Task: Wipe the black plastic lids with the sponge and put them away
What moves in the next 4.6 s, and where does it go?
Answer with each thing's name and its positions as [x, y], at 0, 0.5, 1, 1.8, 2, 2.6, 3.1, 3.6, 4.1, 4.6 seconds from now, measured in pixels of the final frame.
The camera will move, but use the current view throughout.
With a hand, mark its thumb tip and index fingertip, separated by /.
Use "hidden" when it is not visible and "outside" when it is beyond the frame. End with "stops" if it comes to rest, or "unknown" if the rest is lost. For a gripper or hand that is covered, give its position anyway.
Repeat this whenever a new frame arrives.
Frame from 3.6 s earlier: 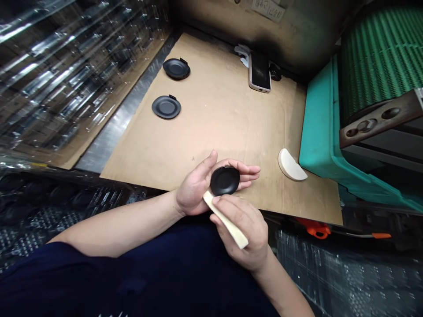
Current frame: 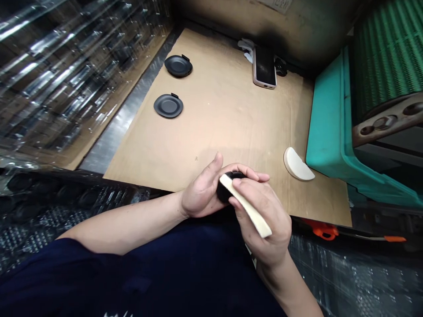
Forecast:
cream half-round sponge: [247, 207] [253, 217] [244, 225] [239, 232] [256, 234] [242, 227] [242, 224] [250, 213] [248, 216] [215, 225]
left hand: [221, 150]/[258, 180] [230, 160]/[255, 167] [230, 159]/[256, 170] [221, 153]/[257, 170] [212, 148]/[263, 173] [220, 155]/[253, 185] [223, 157]/[263, 172] [233, 167]/[265, 170] [226, 155]/[262, 169] [229, 159]/[257, 171]
right hand: [234, 207]/[231, 190] [246, 210]/[246, 194] [238, 215]/[239, 199] [229, 227]/[229, 212] [241, 226]/[244, 212] [231, 219]/[230, 205] [235, 219]/[232, 204] [243, 210]/[240, 192] [236, 208]/[238, 194] [218, 218]/[212, 197]

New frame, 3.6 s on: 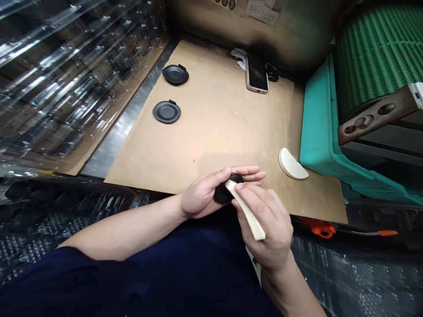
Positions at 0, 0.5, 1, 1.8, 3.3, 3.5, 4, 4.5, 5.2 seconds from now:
cream half-round sponge: [246, 210] [244, 214] [213, 224] [299, 212] [270, 188] [270, 189] [270, 190] stops
black oval plastic lid: [229, 188] [228, 187] [226, 182] [227, 185] [166, 108] [167, 111] [163, 111] [157, 113] [157, 113]
black oval plastic lid: hidden hidden hidden outside outside outside outside outside [325, 114]
left hand: [229, 167]/[259, 169] [222, 156]/[257, 169] [225, 160]/[251, 170] [220, 164]/[255, 169] [176, 115]/[168, 87] [176, 119]/[172, 91] [174, 115]/[174, 89] [371, 44]/outside unknown
right hand: [240, 208]/[235, 191] [233, 207]/[233, 192] [216, 218]/[210, 197] [281, 206]/[294, 191] [261, 188]/[264, 175] [262, 188]/[263, 175] [266, 189]/[264, 177] [268, 191]/[267, 180] [266, 190]/[271, 177]

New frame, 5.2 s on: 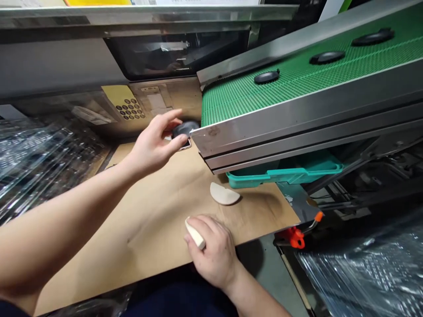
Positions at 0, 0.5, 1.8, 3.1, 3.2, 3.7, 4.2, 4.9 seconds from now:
cream half-round sponge: [195, 234] [177, 270] [146, 274] [156, 271] [154, 277] [163, 275] [169, 259] [171, 264]
black oval plastic lid: [190, 163] [151, 237] [145, 254] [139, 249] [140, 250] [148, 248] [153, 254] [152, 256]
right hand: [190, 237]/[187, 223] [178, 273]/[167, 254] [149, 275]/[127, 263] [155, 277]/[136, 262] [155, 278]/[137, 262] [167, 269]/[148, 254] [171, 259]/[153, 245] [173, 261]/[155, 246]

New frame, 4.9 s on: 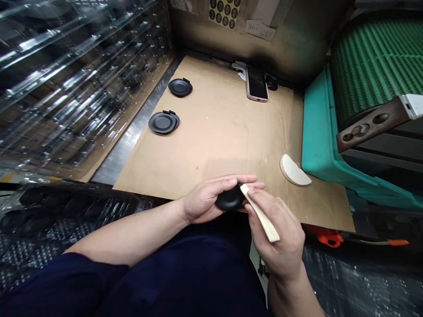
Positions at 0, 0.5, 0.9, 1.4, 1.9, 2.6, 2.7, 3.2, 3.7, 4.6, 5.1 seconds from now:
cream half-round sponge: [260, 214] [258, 222] [248, 227] [247, 223] [239, 222] [245, 220] [242, 224] [247, 220] [242, 226] [219, 222] [213, 236]
black oval plastic lid: [230, 195] [229, 193] [228, 190] [228, 189] [230, 190] [232, 195] [232, 194] [233, 195] [233, 195] [233, 187] [230, 191]
left hand: [237, 180]/[257, 180] [234, 176]/[256, 176] [230, 172]/[252, 173] [229, 171]/[250, 179] [226, 164]/[254, 184] [227, 166]/[257, 190] [227, 166]/[257, 190] [228, 166]/[257, 190] [228, 166]/[257, 191] [219, 159]/[251, 184] [215, 158]/[254, 184]
right hand: [250, 209]/[249, 191] [250, 216]/[245, 199] [241, 221]/[236, 204] [237, 221]/[234, 205] [231, 218]/[227, 200] [234, 213]/[234, 196] [233, 215]/[231, 198] [235, 214]/[235, 197] [231, 220]/[229, 204] [209, 223]/[212, 198] [209, 228]/[208, 203]

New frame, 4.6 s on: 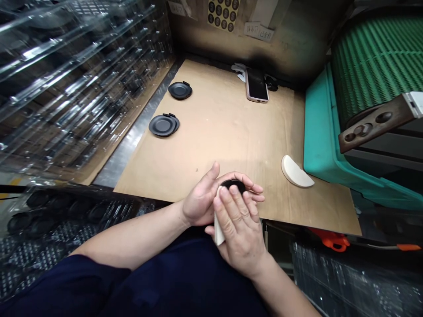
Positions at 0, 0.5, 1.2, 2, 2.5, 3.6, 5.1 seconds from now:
cream half-round sponge: [219, 225] [212, 240] [235, 229] [259, 246] [248, 233] [250, 226] [292, 225]
black oval plastic lid: [232, 189] [230, 194] [229, 192] [228, 197] stops
left hand: [218, 162]/[250, 187] [214, 160]/[253, 186] [230, 174]/[254, 177] [222, 170]/[259, 183] [226, 178]/[257, 182] [233, 182]/[260, 186] [226, 175]/[257, 183]
right hand: [209, 227]/[212, 201] [208, 232]/[208, 206] [246, 220]/[235, 196] [244, 239]/[248, 221] [234, 227]/[234, 212] [241, 221]/[239, 205] [277, 217]/[290, 202]

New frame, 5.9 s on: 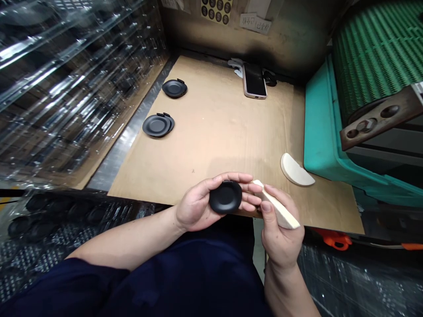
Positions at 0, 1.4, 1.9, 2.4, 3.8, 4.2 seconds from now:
cream half-round sponge: [278, 207] [277, 209] [278, 209] [279, 209] [229, 236] [234, 249]
left hand: [223, 177]/[252, 179] [222, 174]/[251, 181] [221, 173]/[251, 182] [220, 173]/[254, 181] [215, 166]/[244, 201] [210, 163]/[244, 198]
right hand: [263, 204]/[267, 189] [263, 205]/[268, 191] [264, 205]/[268, 191] [265, 206]/[269, 191] [227, 225]/[215, 210] [224, 244]/[217, 228]

